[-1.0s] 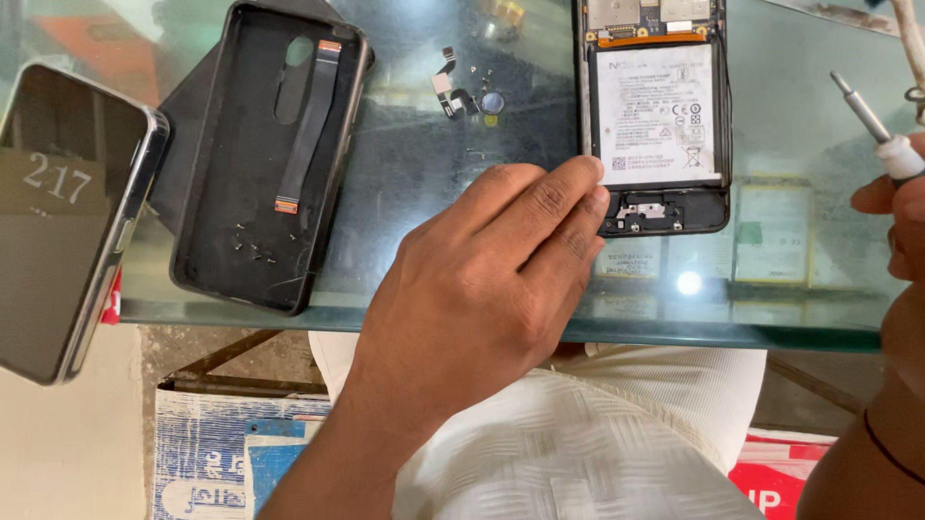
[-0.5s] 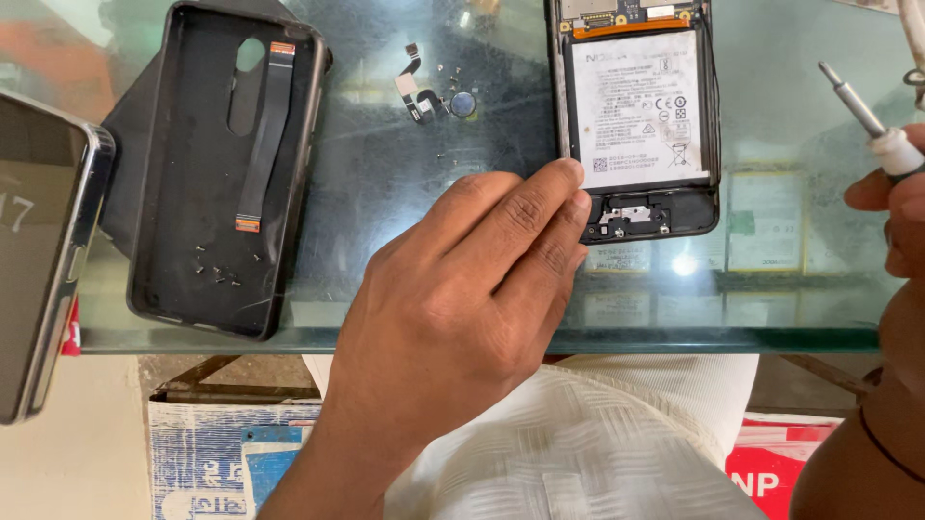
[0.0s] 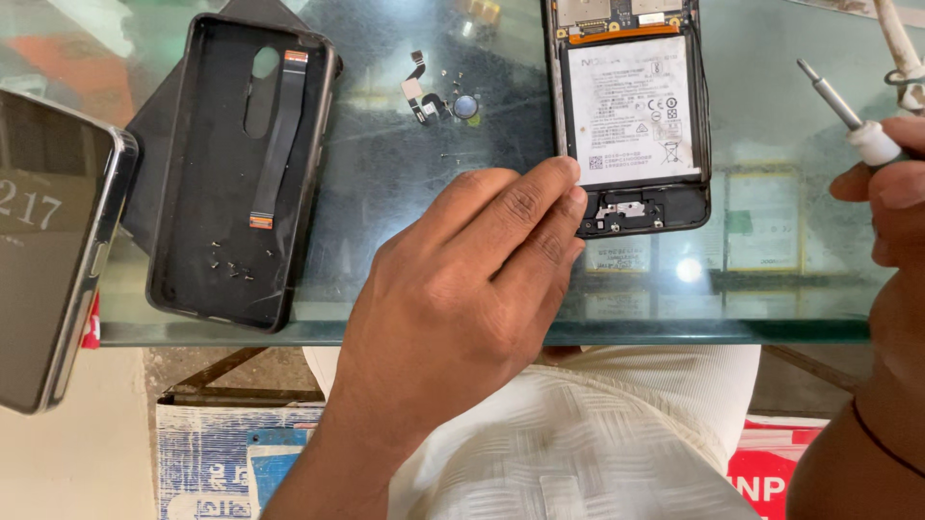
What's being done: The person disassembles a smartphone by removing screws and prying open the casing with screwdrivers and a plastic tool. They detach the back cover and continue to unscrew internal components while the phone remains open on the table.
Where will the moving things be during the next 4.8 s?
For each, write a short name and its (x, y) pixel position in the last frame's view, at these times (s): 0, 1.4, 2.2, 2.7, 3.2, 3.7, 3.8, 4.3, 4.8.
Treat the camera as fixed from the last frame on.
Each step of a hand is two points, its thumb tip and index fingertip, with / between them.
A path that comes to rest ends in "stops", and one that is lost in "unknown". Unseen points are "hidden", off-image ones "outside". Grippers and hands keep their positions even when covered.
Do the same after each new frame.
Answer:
green-handled precision screwdriver: (887, 159) (873, 135) (877, 127) (877, 121) (869, 114) (856, 116) (835, 138) (813, 148) (843, 144)
left hand: (575, 241)/(574, 197) (575, 231)/(577, 188) (582, 224)/(583, 187) (583, 218)/(584, 180) (578, 218)/(583, 176) (571, 222)/(577, 174) (571, 220)/(576, 172) (572, 213)/(578, 168) (581, 209)/(587, 159)
right hand: (910, 218)/(874, 203) (877, 140)/(869, 134) (882, 128)/(876, 117) (881, 118)/(876, 105) (873, 110)/(876, 87) (836, 119)/(851, 89) (808, 134)/(834, 98) (787, 138)/(819, 101) (825, 137)/(872, 95)

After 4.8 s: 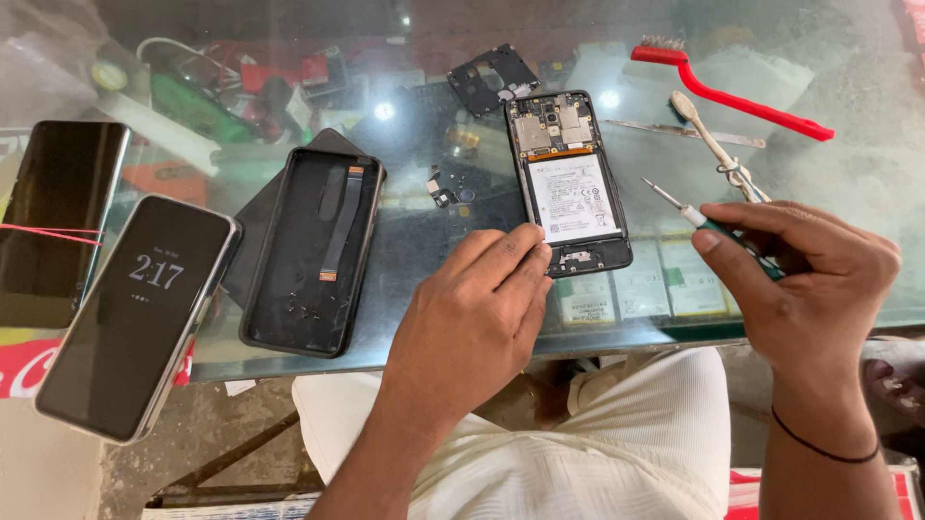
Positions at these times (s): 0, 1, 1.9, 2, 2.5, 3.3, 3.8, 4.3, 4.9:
green-handled precision screwdriver: (714, 231) (708, 236) (703, 152) (694, 171) (722, 247) (694, 233) (605, 211) (643, 219) (660, 229)
right hand: (702, 227)/(722, 201) (702, 240)/(720, 211) (679, 150)/(736, 147) (677, 182)/(708, 181) (730, 251)/(804, 180) (682, 233)/(750, 149) (621, 236)/(637, 140) (629, 241)/(697, 148) (643, 241)/(729, 157)

